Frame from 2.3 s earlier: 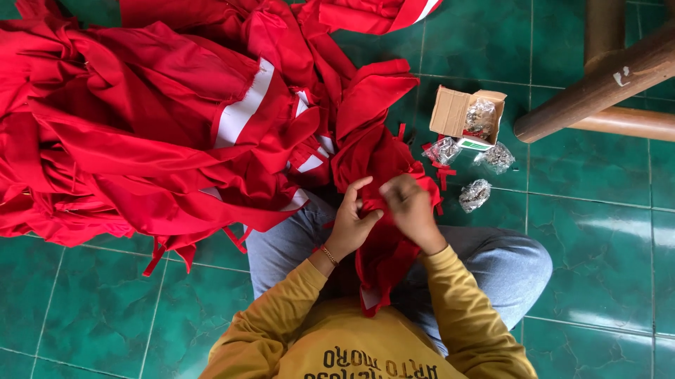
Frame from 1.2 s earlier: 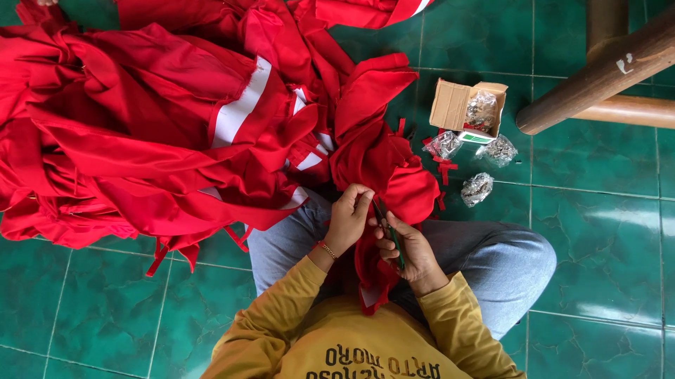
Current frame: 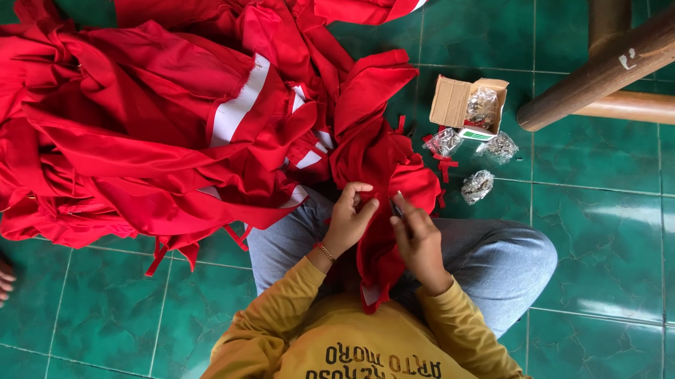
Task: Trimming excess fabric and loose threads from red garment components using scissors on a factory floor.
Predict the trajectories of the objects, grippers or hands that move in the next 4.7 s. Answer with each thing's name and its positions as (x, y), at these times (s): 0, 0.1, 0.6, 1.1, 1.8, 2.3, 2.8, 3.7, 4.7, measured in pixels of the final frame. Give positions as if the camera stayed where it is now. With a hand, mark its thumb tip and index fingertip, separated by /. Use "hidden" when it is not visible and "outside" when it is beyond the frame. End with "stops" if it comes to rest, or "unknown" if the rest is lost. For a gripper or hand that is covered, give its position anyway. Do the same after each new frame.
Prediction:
black thread snips: (399, 211) (394, 209) (396, 206) (394, 206) (390, 213) (390, 210) (394, 207) (414, 209) (423, 223)
left hand: (374, 201)/(370, 189) (374, 209)/(370, 189) (374, 212)/(374, 189) (373, 212)/(374, 191) (372, 211)/(371, 191) (371, 212)/(371, 192) (372, 211)/(372, 191) (363, 192)/(367, 179) (365, 209)/(376, 191)
right hand: (394, 217)/(396, 195) (389, 221)/(387, 203) (386, 219)/(384, 203) (386, 219)/(383, 203) (385, 221)/(382, 204) (383, 218)/(383, 204) (387, 220)/(379, 202) (407, 211)/(409, 193) (409, 212)/(407, 214)

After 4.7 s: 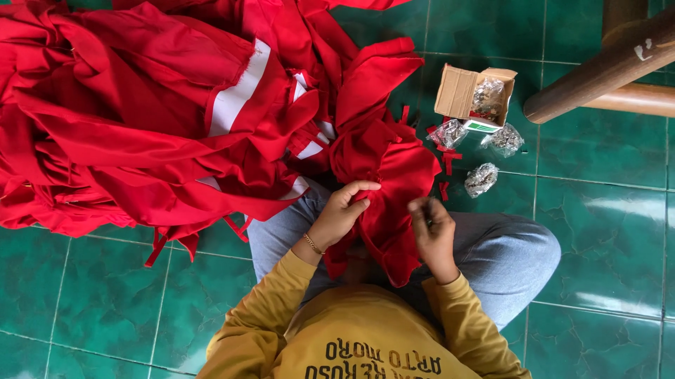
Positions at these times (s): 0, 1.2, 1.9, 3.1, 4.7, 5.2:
black thread snips: (427, 216) (387, 228) (450, 181) (426, 184) (448, 192) (421, 162)
red garment with white waistband lining: (387, 179) (386, 177) (378, 186) (364, 181) hidden (119, 104)
left hand: (369, 201)/(380, 182) (376, 209)/(375, 206) (355, 251)/(357, 249) (376, 271)/(353, 273) unknown
right hand: (414, 204)/(412, 206) (378, 230)/(382, 216) (425, 176)/(436, 166) (410, 179)/(415, 172) (431, 187)/(442, 167) (414, 163)/(416, 154)

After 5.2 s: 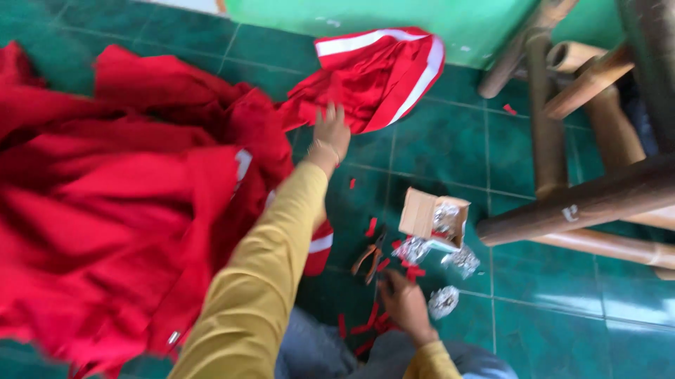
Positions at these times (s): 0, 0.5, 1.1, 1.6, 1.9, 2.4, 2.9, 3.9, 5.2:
black thread snips: (388, 284) (377, 282) (392, 278) (418, 266) (423, 302) outside (373, 313) (382, 300) (424, 315)
red garment with white waistband lining: (366, 80) (367, 78) (358, 95) (356, 253) (360, 266) (366, 278) (361, 277) (330, 322) (354, 333)
left hand: (346, 130)/(346, 126) (358, 152)/(360, 147) (336, 145)/(332, 136) (323, 375)/(334, 370) (330, 249)/(336, 257) (340, 246)/(340, 237) (371, 372)/(374, 370) (315, 338)/(331, 300) (359, 285)/(364, 282)
right hand: (382, 284)/(383, 275) (367, 284)/(368, 272) (384, 276)/(385, 273) (403, 261)/(417, 257) (396, 297)/(423, 276) outside/(372, 377) (372, 317)/(377, 314) (364, 300)/(369, 303) (397, 302)/(398, 310)

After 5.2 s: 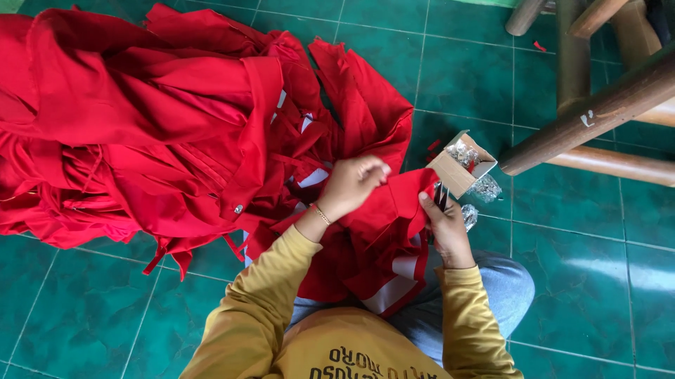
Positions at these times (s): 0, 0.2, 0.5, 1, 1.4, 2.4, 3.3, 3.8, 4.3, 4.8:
black thread snips: (440, 200) (452, 195) (447, 178) (435, 202) (436, 198) (443, 183) (371, 132) (402, 213) (418, 204) (406, 236)
red garment with white waistband lining: (380, 211) (380, 213) (377, 206) (370, 207) (366, 205) (380, 222) (357, 204) (375, 202) (379, 202) (389, 194)
left hand: (384, 170)/(388, 168) (364, 172)/(362, 162) (387, 210)/(372, 156) (354, 158)/(350, 168) (366, 158)/(365, 163) (388, 205)/(426, 133) (361, 221)/(364, 216) (361, 207)/(364, 194) (388, 221)/(379, 206) (399, 214)/(389, 199)
right hand: (416, 190)/(418, 200) (430, 184)/(430, 194) (422, 158)/(422, 164) (420, 195)/(415, 195) (367, 237)/(388, 208) (401, 186)/(402, 170) (352, 140)/(353, 124) (374, 213)/(376, 215) (392, 198)/(394, 200) (397, 242)/(407, 225)

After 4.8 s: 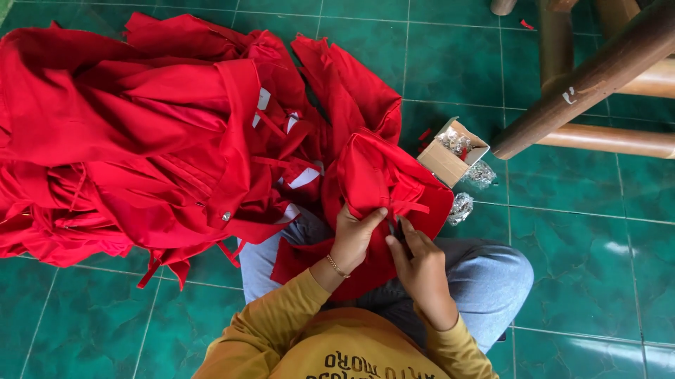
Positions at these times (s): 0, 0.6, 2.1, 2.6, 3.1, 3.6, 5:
black thread snips: (397, 231) (409, 229) (386, 219) (386, 222) (394, 220) (391, 221) (417, 152)
red garment with white waistband lining: (378, 189) (371, 199) (367, 201) (370, 195) (369, 196) (370, 197) (337, 204)
left hand: (390, 208)/(378, 194) (364, 214)/(366, 197) (364, 199)/(353, 207) (360, 199)/(353, 196) (350, 194)/(346, 189) (356, 204)/(350, 192) (245, 219)/(244, 160)
right hand: (388, 237)/(398, 219) (388, 233)/(390, 206) (367, 207)/(376, 197) (371, 203)/(376, 199) (372, 210)/(386, 200) (369, 210)/(379, 202) (392, 161)/(398, 165)

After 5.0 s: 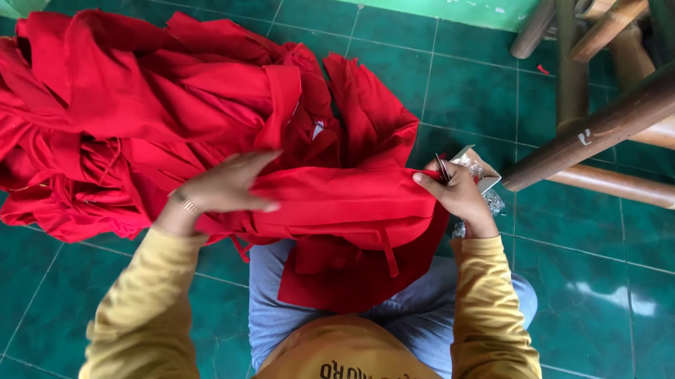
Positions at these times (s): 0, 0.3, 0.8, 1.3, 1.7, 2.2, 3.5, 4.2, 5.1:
black thread snips: (442, 171) (440, 175) (402, 244) (412, 237) (411, 242) (411, 235) (407, 248) (460, 224) (419, 258)
left hand: (276, 212)/(280, 157) (389, 228)/(377, 208) (389, 196)/(388, 191) (399, 194)/(398, 190) (401, 187)/(398, 187) (405, 203)/(405, 192) (397, 206)/(396, 174) (362, 176)/(372, 155) (342, 120)/(350, 122)
right hand: (417, 176)/(422, 181) (414, 181)/(420, 182) (389, 237)/(377, 224) (388, 230)/(389, 235) (392, 227)/(392, 226) (390, 222)/(398, 230) (390, 235)/(388, 247) (453, 218)/(454, 222) (394, 263)/(398, 259)

